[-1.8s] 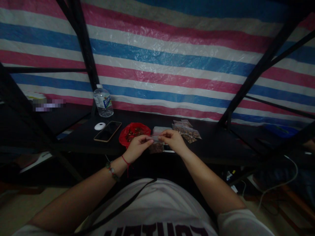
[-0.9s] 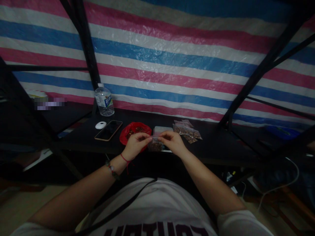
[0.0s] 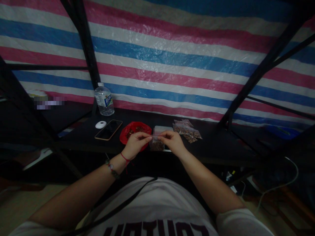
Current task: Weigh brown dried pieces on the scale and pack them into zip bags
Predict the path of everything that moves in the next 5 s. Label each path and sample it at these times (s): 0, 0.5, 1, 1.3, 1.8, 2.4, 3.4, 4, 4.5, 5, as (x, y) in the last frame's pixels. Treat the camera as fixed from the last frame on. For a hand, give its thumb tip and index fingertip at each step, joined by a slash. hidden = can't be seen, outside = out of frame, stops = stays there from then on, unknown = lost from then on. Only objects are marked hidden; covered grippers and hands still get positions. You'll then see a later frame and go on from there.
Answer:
small zip bag of brown pieces: (157, 143) (156, 140) (156, 141) (156, 143) (156, 145) (155, 146) (192, 123) (185, 127) stops
left hand: (153, 138)/(151, 138) (151, 136)/(149, 135) (152, 136)/(150, 136) (153, 138)/(151, 138) (154, 140)/(153, 140) (154, 141)/(154, 141) (146, 136)/(146, 138) (139, 141)/(145, 140) (139, 133)/(144, 131) (149, 136)/(150, 134)
right hand: (157, 137)/(158, 138) (160, 135)/(160, 136) (159, 136)/(159, 137) (158, 137)/(158, 138) (156, 139)/(155, 141) (156, 140)/(155, 142) (195, 120)/(193, 123) (190, 127)/(186, 122) (183, 136)/(180, 135) (181, 137)/(177, 136)

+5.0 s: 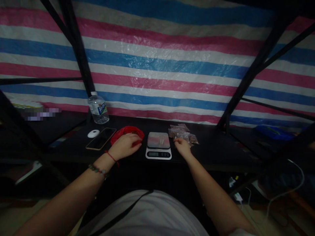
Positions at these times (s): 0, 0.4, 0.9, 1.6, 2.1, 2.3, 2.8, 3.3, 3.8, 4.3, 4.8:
small clear zip bag: hidden hidden (185, 139) (151, 148) (153, 158) (151, 150) (150, 155) (150, 155) (150, 148) (136, 139) (135, 135)
left hand: (140, 144)/(142, 141) (141, 149)/(140, 147) (143, 145)/(147, 142) (143, 140)/(144, 146) (145, 154)/(144, 156) (147, 150)/(144, 152) (152, 151)/(149, 154) (151, 152)/(149, 157) (144, 149)/(143, 154) (128, 137)/(126, 141) (127, 131)/(127, 132)
right hand: (176, 143)/(173, 142) (174, 142)/(174, 146) (180, 142)/(185, 137) (149, 143)/(145, 139) (150, 156)/(145, 149) (156, 142)/(155, 139) (148, 155)/(148, 158) (150, 153)/(152, 160) (154, 147)/(155, 152) (143, 135)/(143, 132) (140, 131)/(142, 131)

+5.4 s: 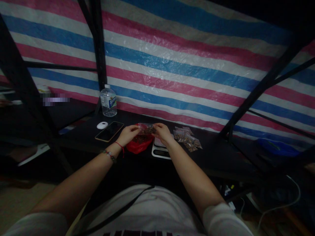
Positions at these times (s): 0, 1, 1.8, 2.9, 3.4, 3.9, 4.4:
small clear zip bag: (146, 130) (145, 131) (145, 128) (185, 143) (183, 150) stops
small clear zip bag: hidden hidden hidden hidden (186, 140) (188, 139) (165, 140)
left hand: (140, 130)/(141, 130) (139, 136)/(141, 126) (142, 133)/(140, 122) (156, 143)/(157, 140) (155, 144)/(157, 143) (153, 141)/(153, 141) (157, 142)/(156, 142)
right hand: (153, 126)/(153, 125) (151, 124)/(149, 124) (151, 122)/(150, 122) (186, 136)/(184, 138) (186, 142)/(190, 143) (193, 135)/(192, 134) (171, 137)/(171, 138)

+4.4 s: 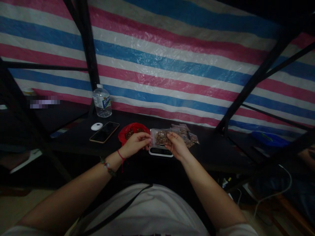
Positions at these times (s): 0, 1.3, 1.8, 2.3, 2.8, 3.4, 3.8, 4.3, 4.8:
small clear zip bag: (160, 138) (155, 151) (156, 148) (147, 138) (139, 126) (136, 128) (137, 128) (137, 127) (149, 127)
left hand: (152, 141)/(152, 141) (156, 148)/(154, 151) (150, 148)/(149, 154) (140, 134)/(140, 139) (132, 131)/(132, 120) (142, 137)/(130, 119) (138, 136)/(135, 127) (141, 137)/(136, 127) (143, 130)/(139, 124)
right hand: (166, 134)/(167, 136) (155, 149)/(155, 155) (159, 147)/(162, 153) (153, 142)/(153, 135) (146, 125)/(145, 124) (138, 125)/(136, 125) (142, 124)/(139, 119) (143, 123)/(140, 123) (158, 128)/(157, 129)

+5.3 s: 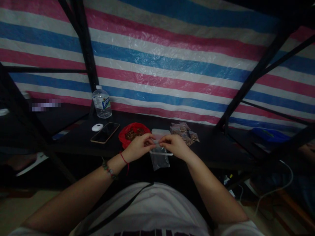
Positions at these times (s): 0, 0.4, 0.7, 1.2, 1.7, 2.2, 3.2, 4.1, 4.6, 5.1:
small clear zip bag: (159, 156) (179, 144) stops
small clear zip bag: hidden hidden (187, 137) (189, 137) (193, 132) (161, 147) (154, 151) (153, 139) (138, 129) (136, 127)
left hand: (156, 145)/(156, 140) (152, 142)/(153, 139) (152, 142)/(153, 140) (150, 142)/(151, 142) (151, 141)/(151, 141) (153, 145)/(150, 146) (157, 146)/(153, 150) (145, 140)/(145, 144) (131, 125)/(129, 128) (139, 134)/(133, 120)
right hand: (161, 143)/(159, 143) (183, 141)/(182, 139) (182, 137)/(184, 138) (193, 137)/(193, 136) (194, 133)/(194, 133) (162, 149)/(160, 145) (152, 151)/(154, 154) (154, 141)/(154, 134) (145, 130)/(146, 127) (140, 122)/(137, 123)

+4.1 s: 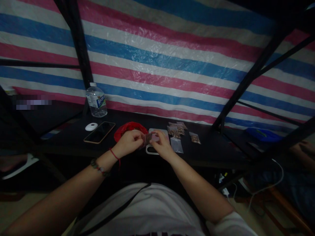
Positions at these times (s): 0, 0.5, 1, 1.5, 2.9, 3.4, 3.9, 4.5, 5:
small clear zip bag: (150, 139) (135, 129) (133, 127) (132, 128) (168, 132) (178, 144) stops
small zip bag of brown pieces: hidden hidden hidden hidden hidden (180, 130) (170, 132) (148, 139) (147, 147)
left hand: (141, 141)/(142, 145) (127, 125)/(126, 127) (136, 134)/(130, 119) (134, 134)/(131, 121) (141, 132)/(141, 133) (138, 130)/(136, 131) (140, 133)/(139, 134) (142, 138)/(140, 140) (148, 140)/(145, 143)
right hand: (151, 142)/(151, 134) (142, 130)/(143, 126) (137, 122)/(134, 123) (135, 123)/(133, 124) (172, 125)/(170, 127) (182, 128)/(182, 130) unknown

